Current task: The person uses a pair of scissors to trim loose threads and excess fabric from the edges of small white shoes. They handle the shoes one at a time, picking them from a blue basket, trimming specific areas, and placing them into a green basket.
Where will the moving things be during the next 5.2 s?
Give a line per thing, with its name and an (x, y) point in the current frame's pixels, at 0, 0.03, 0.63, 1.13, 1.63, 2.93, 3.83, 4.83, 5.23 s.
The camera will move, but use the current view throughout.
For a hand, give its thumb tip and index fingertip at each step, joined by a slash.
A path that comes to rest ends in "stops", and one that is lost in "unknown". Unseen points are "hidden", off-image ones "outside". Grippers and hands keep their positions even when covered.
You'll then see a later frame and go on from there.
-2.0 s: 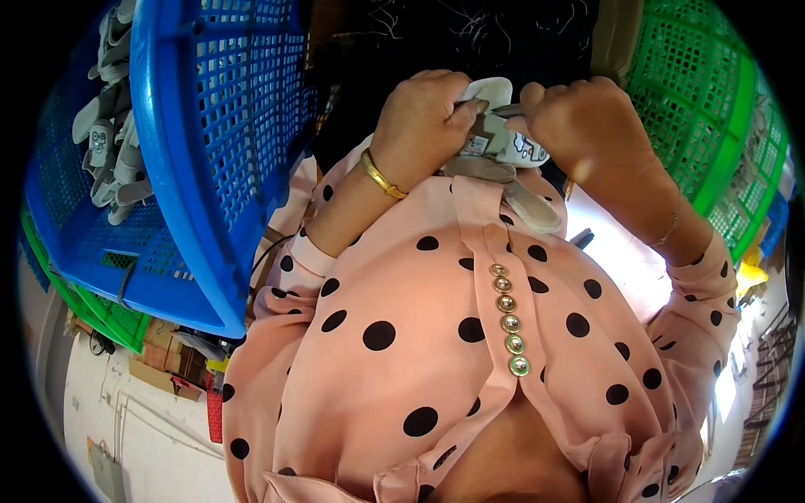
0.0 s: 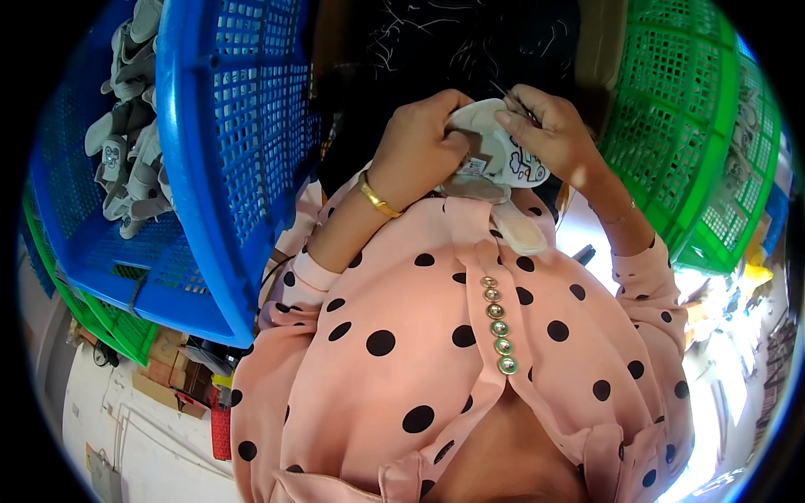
small white shoe with strap and cartoon print: (493, 148) (494, 149) (544, 75) (561, 13) (562, 9) hidden hidden hidden hidden
small white shoe with strap and cartoon print: hidden hidden (151, 194) (151, 194) (151, 194) (163, 209) (492, 182) (519, 127) (531, 117)
small metal thread-snip scissors: (523, 109) (524, 107) (618, 97) (664, 76) (645, 76) (741, 110) (556, 46) (572, 127) (560, 116)
left hand: (466, 137)/(470, 110) (467, 137)/(471, 109) (474, 53)/(487, 49) outside (543, 57)/(555, 21) (156, 170)/(148, 168) (548, 171)/(565, 103) (518, 112)/(524, 80) (522, 78)/(517, 71)
right hand: (496, 119)/(514, 120) (498, 118)/(515, 119) (577, 108)/(572, 63) (635, 57)/(623, 67) (621, 56)/(599, 59) (751, 104)/(724, 58) (529, 73)/(515, 92) (541, 134)/(536, 157) (553, 120)/(571, 127)

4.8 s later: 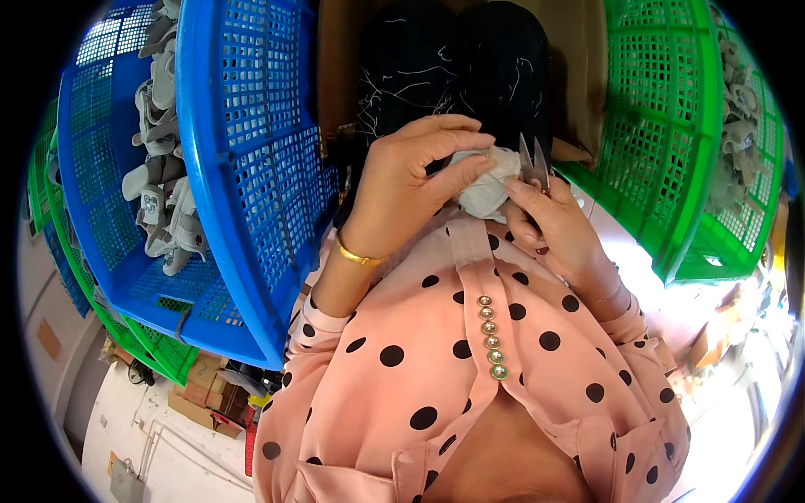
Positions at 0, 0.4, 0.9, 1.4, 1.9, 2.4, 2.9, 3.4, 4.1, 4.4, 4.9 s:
small white shoe with strap and cartoon print: (485, 180) (493, 171) (496, 174) (493, 145) (495, 157) (486, 165) (493, 166) (493, 168) (490, 169) (494, 176) (505, 194)
small metal thread-snip scissors: (536, 170) (526, 160) (506, 148) (520, 108) (526, 118) (531, 128) (531, 130) (530, 133) (534, 138) (533, 142) (538, 161)
left hand: (479, 168)/(482, 137) (481, 135)/(475, 129) (483, 125)/(479, 122) (485, 176)/(475, 102) (464, 132)/(467, 131) (396, 108)/(410, 98) (474, 153)/(468, 140) (476, 139)/(472, 144) (451, 118)/(458, 121) (484, 158)/(457, 173) (502, 141)/(481, 170)
right hand: (507, 182)/(505, 204) (516, 168)/(541, 167) (499, 161)/(534, 162) (499, 130)/(495, 92) (502, 131)/(512, 109) (506, 138)/(516, 118) (505, 141)/(515, 119) (505, 143)/(515, 121) (510, 145)/(520, 125) (510, 150)/(522, 128) (535, 174)/(555, 180)

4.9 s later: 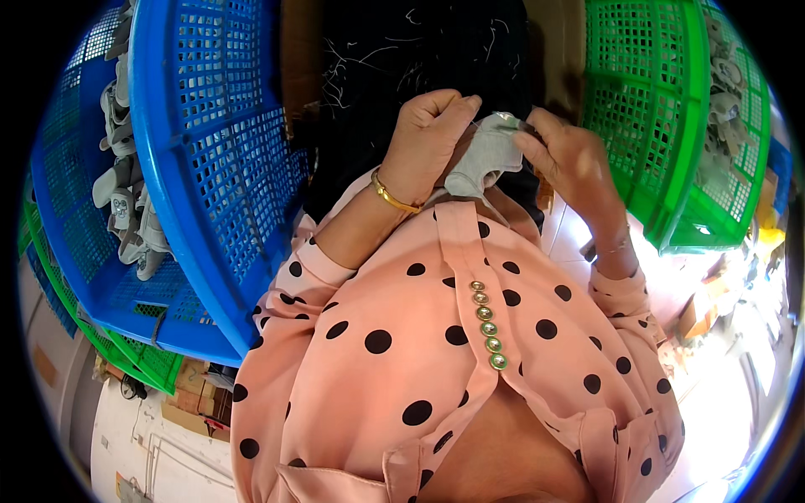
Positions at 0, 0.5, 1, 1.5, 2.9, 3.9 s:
small white shoe with strap and cartoon print: (484, 155) (477, 160) (490, 146) (437, 104) (429, 167) (433, 165)
small metal thread-snip scissors: (518, 123) (498, 117) (526, 149) (552, 65) (478, 130) (476, 103)
left hand: (478, 102)/(457, 133) (448, 90)/(438, 119) (440, 178)/(491, 151) (416, 136)/(412, 115) (400, 112)/(406, 129) (402, 117)/(408, 129)
right hand: (515, 136)/(538, 144) (497, 127)/(532, 127) (503, 159)/(526, 121) (530, 84)/(507, 58) (463, 147)/(501, 138) (454, 130)/(482, 122)

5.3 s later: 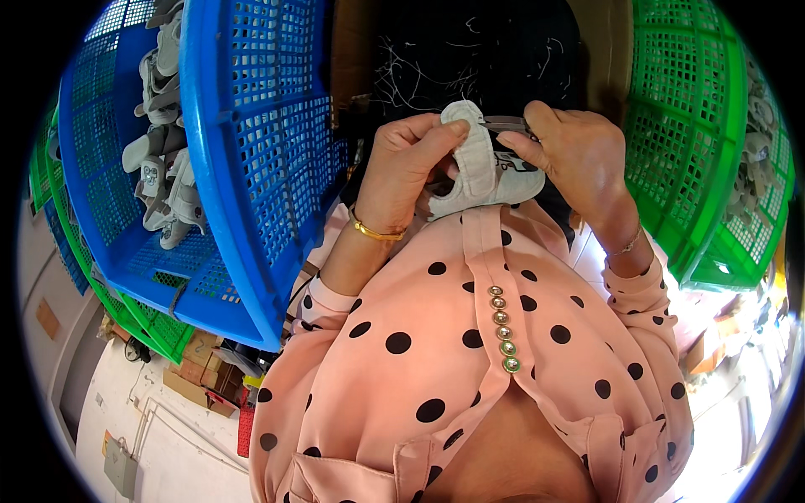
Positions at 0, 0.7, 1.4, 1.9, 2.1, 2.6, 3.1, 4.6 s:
small white shoe with strap and cartoon print: (484, 174) (487, 176) (490, 178) (491, 180) (493, 178) (494, 176) (481, 175) (470, 90)
small metal thread-snip scissors: (513, 124) (514, 127) (520, 126) (517, 129) (521, 106) (567, 81) (506, 114) (528, 100)
right hand: (503, 138)/(546, 139) (503, 140)/(549, 147) (510, 140)/(554, 139) (512, 139)/(553, 140) (518, 124)/(547, 129) (541, 94)/(556, 81) (493, 129)/(502, 118) (498, 120)/(519, 70)

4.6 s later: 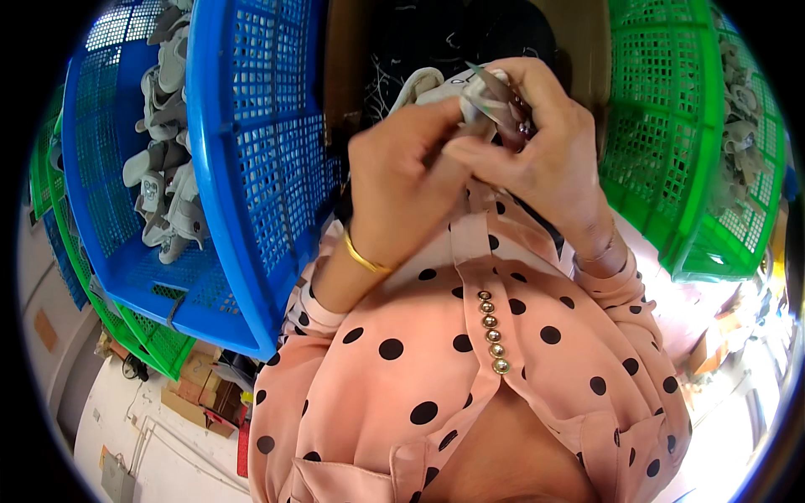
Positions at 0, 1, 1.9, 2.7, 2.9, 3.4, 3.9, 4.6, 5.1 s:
small white shoe with strap and cartoon print: (447, 98) (473, 175) (470, 170) (463, 187) (463, 191) (463, 192) (464, 191) (473, 193) (469, 183)
small metal thread-snip scissors: (501, 103) (522, 102) (491, 118) (515, 125) (502, 125) (495, 125) (525, 100) (507, 123) (501, 126)
left hand: (475, 137)/(478, 116) (455, 119)/(456, 115) (455, 117)/(453, 115) (455, 111)/(457, 125) (454, 114)/(457, 129) (451, 118)/(457, 129) (449, 121)/(457, 131) (464, 130)/(472, 142) (459, 111)/(467, 124)
right hand: (473, 123)/(491, 76) (497, 106)/(498, 114) (482, 130)/(518, 123) (499, 142)/(540, 133) (490, 142)/(532, 133) (487, 139)/(530, 135) (500, 115)/(521, 100) (487, 135)/(499, 107) (480, 142)/(496, 139)

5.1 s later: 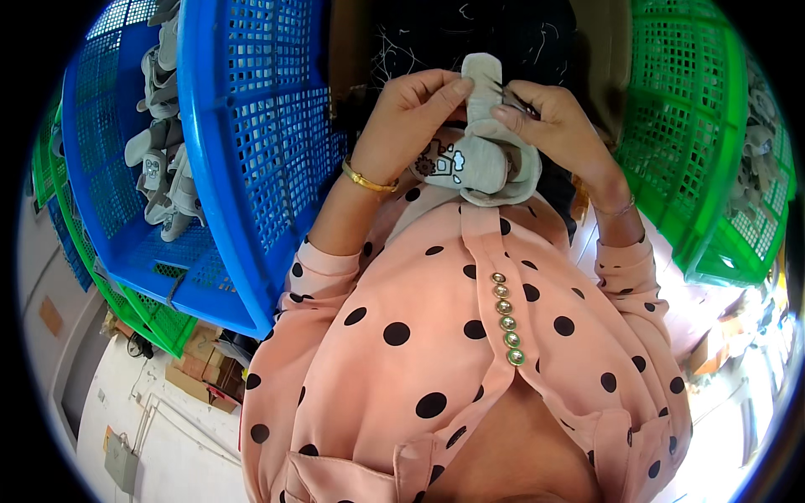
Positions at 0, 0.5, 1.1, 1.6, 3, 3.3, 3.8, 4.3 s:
small white shoe with strap and cartoon print: (479, 161) (470, 182) (467, 183) (469, 182) (474, 168) (481, 176) (473, 149) (503, 130)
small metal thread-snip scissors: (516, 103) (512, 111) (498, 134) (496, 131) (518, 101) (516, 93) (599, 83) (548, 117)
left hand: (471, 85)/(479, 99) (462, 118)/(466, 134) (460, 116)/(465, 135) (462, 114)/(468, 134) (440, 99)/(447, 89) (472, 125)/(472, 141) (431, 95)/(443, 112) (500, 172)/(516, 142)
right hand: (492, 118)/(509, 116) (490, 126)/(507, 107) (492, 146)/(534, 143) (492, 144)/(530, 138) (493, 116)/(492, 116) (503, 104)/(522, 86) (572, 80)/(589, 63) (541, 128)/(547, 102)

